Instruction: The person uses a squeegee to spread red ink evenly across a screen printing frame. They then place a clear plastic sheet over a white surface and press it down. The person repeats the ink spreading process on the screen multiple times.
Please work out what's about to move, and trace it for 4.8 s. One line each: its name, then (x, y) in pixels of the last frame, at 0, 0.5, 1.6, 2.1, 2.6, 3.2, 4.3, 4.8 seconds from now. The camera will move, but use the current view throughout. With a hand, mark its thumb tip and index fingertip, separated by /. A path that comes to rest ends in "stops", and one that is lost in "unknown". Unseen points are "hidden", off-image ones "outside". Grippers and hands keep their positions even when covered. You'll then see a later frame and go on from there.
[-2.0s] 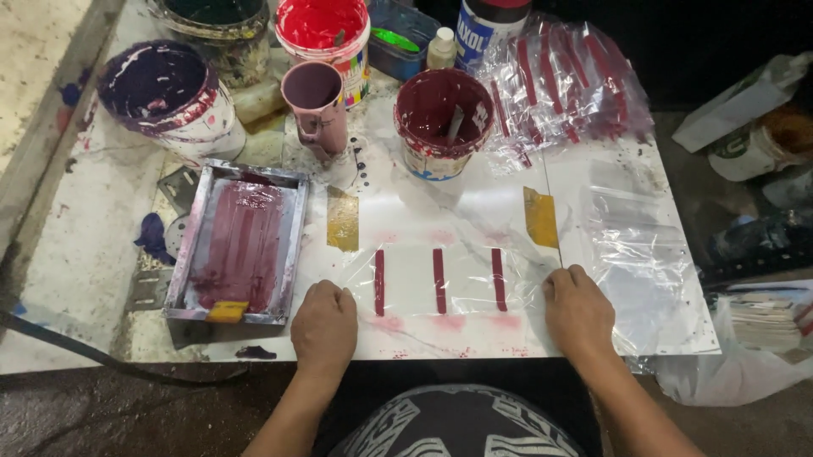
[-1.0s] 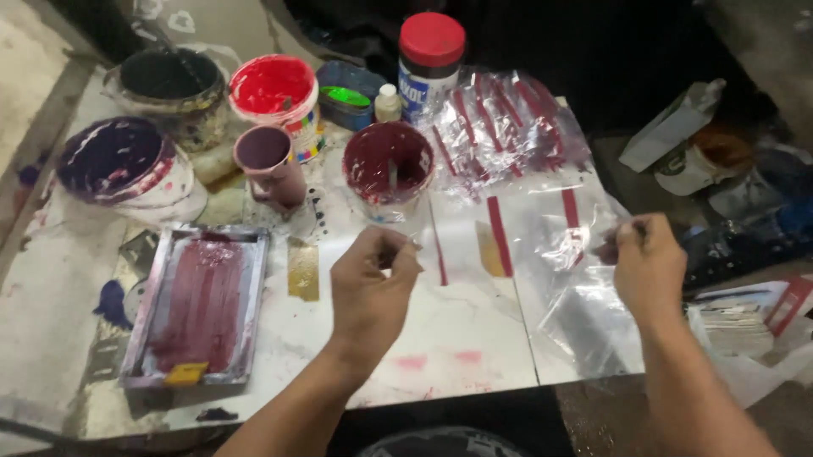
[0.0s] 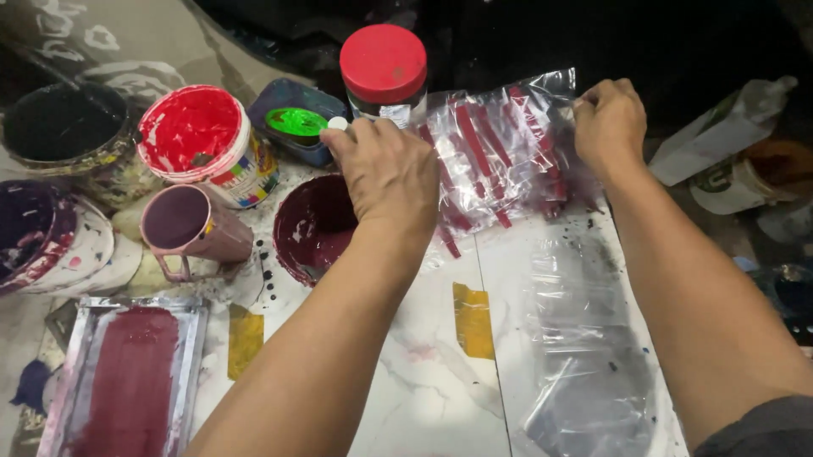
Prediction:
blank clear plastic sheet: (584, 349) (584, 349) (579, 350) (584, 360) (579, 368) (583, 370) (572, 356) (565, 327)
left hand: (389, 158)/(392, 154) (495, 244)/(502, 233) (565, 380)/(557, 369) (568, 396)/(560, 381) (562, 358)/(550, 364) (575, 374)/(557, 357) (553, 292)/(555, 276) (557, 251)/(551, 240)
right hand: (583, 99)/(584, 106) (605, 204)/(611, 173) (581, 430)/(586, 404) (592, 437)/(598, 412) (615, 446)/(649, 418) (621, 379)/(634, 386) (590, 417)/(583, 401) (588, 418)/(581, 393)

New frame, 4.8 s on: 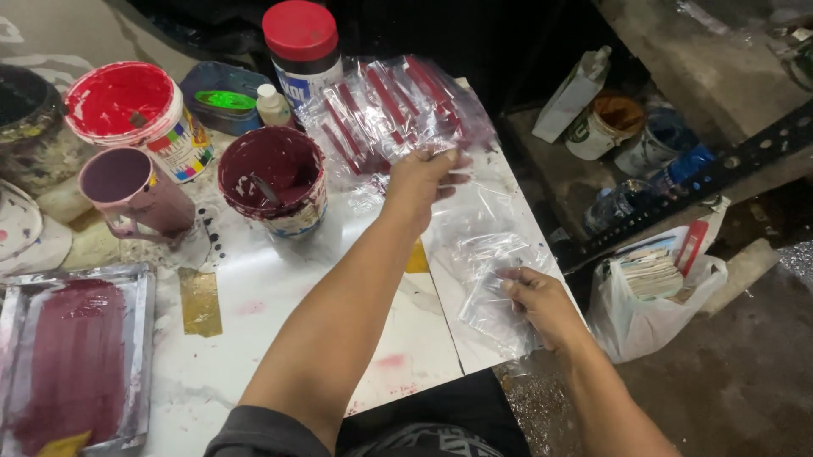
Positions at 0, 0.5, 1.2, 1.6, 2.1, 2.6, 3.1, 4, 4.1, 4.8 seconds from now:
blank clear plastic sheet: (480, 234) (448, 253) (334, 326) (327, 333) stops
left hand: (456, 154)/(452, 151) (362, 208)/(361, 193) (211, 373)/(212, 345) (219, 387)/(219, 353) (213, 381)/(212, 351) (215, 379)/(211, 351) (219, 381)/(211, 351) (208, 374)/(178, 351) (232, 368)/(197, 344) (301, 370)/(258, 338)
right hand: (503, 285)/(497, 273) (513, 287)/(512, 293) (430, 299)/(425, 277) (423, 290)/(422, 265) (416, 294)/(418, 267) (420, 292)/(423, 270) (422, 292)/(427, 267) (437, 304)/(440, 285) (424, 317)/(421, 294) (354, 352)/(366, 308)

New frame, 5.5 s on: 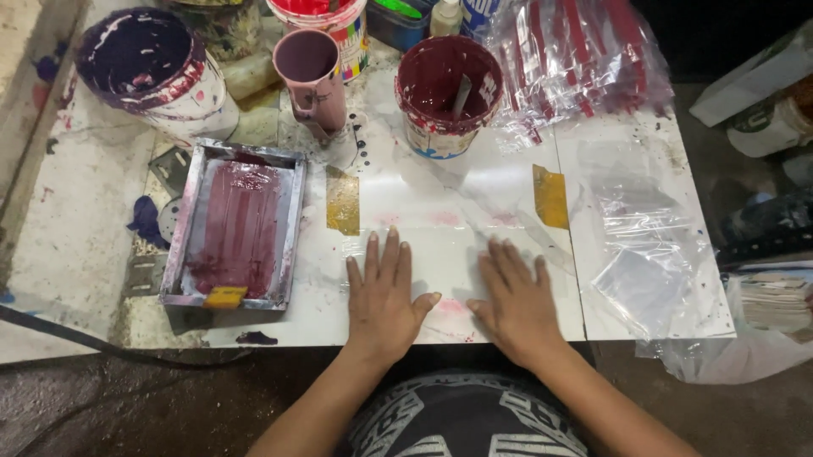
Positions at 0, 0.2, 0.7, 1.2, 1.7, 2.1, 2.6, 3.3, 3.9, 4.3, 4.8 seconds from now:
left hand: (440, 291)/(405, 248) (444, 282)/(415, 240) (448, 287)/(409, 243) (447, 287)/(408, 243) (432, 287)/(391, 235) (435, 292)/(388, 245) (429, 292)/(391, 246) (413, 288)/(365, 244) (397, 294)/(356, 257) (400, 294)/(356, 255) (406, 298)/(363, 253)
right hand: (466, 300)/(480, 258) (443, 289)/(452, 247) (482, 280)/(497, 241) (488, 295)/(506, 255) (518, 329)/(534, 279) (511, 302)/(530, 260) (514, 277)/(533, 243) (513, 277)/(538, 243) (515, 275)/(541, 243) (524, 278)/(548, 242) (527, 279)/(546, 242)

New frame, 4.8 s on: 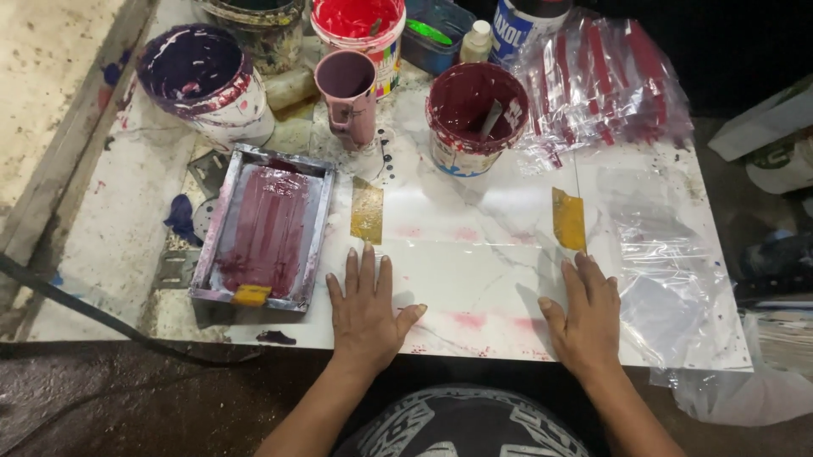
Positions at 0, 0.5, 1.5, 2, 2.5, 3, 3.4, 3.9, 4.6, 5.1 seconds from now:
metal screen printing frame: (266, 228) (266, 228) (273, 224) (273, 223) (296, 233) (416, 263) (497, 276) (533, 281) (546, 282) (533, 278)
small yellow squeegee: (252, 294) (252, 294) (252, 294) (252, 294) (296, 305) (415, 336) (495, 348) (544, 353) (554, 357) (544, 353)
left hand: (425, 308)/(386, 262) (307, 258)/(295, 249) (221, 231)/(209, 230) (222, 239)/(217, 238) (241, 257)/(236, 258) (365, 280)/(357, 278) (445, 289)/(436, 284) (489, 296)/(476, 288) (496, 297)/(485, 291) (481, 298)/(472, 297)
right hand: (545, 298)/(565, 263) (558, 300)/(573, 270) (310, 266)/(322, 245) (304, 262)/(317, 242) (341, 263)/(348, 245) (475, 294)/(473, 275) (560, 309)/(554, 291) (599, 315)/(596, 297) (611, 322)/(611, 297) (608, 346)/(603, 322)

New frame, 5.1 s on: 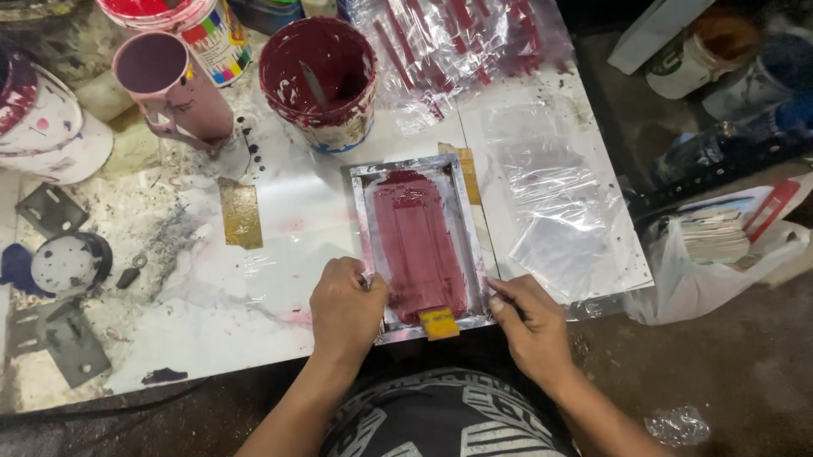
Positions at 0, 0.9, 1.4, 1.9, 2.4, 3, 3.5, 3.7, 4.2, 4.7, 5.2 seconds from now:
right hand: (495, 303)/(490, 279) (498, 302)/(495, 279) (498, 316)/(496, 293) stops

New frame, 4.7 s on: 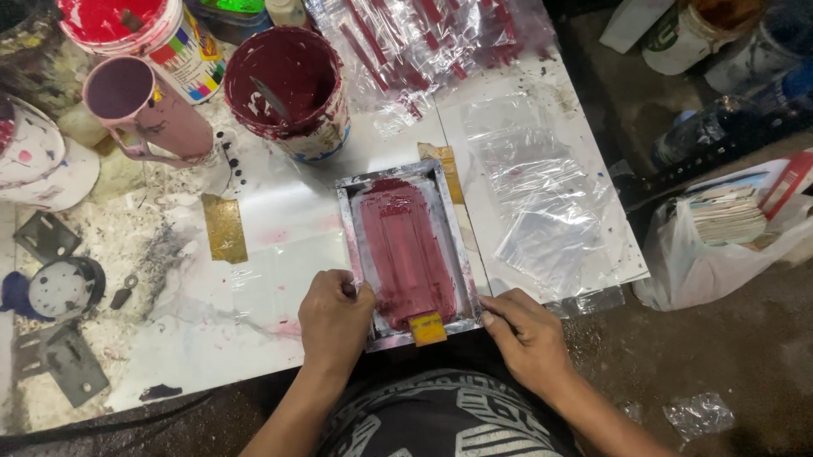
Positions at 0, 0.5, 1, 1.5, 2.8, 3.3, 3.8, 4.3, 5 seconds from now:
small yellow squeegee: (427, 330) (428, 331) (428, 329) (428, 329) (394, 186) (389, 192) (405, 220) (410, 273) (390, 188)
left hand: (361, 286)/(354, 290) (362, 287)/(354, 285) (367, 287)/(344, 262) (371, 287)/(356, 255) (383, 350)/(355, 255) stops
right hand: (486, 318)/(481, 297) (485, 318)/(480, 297) (480, 321)/(478, 294) (479, 317)/(473, 295) (407, 193)/(405, 185) (392, 195)/(401, 193) (418, 230)/(409, 220) (421, 281)/(425, 278) (397, 190)/(397, 187)

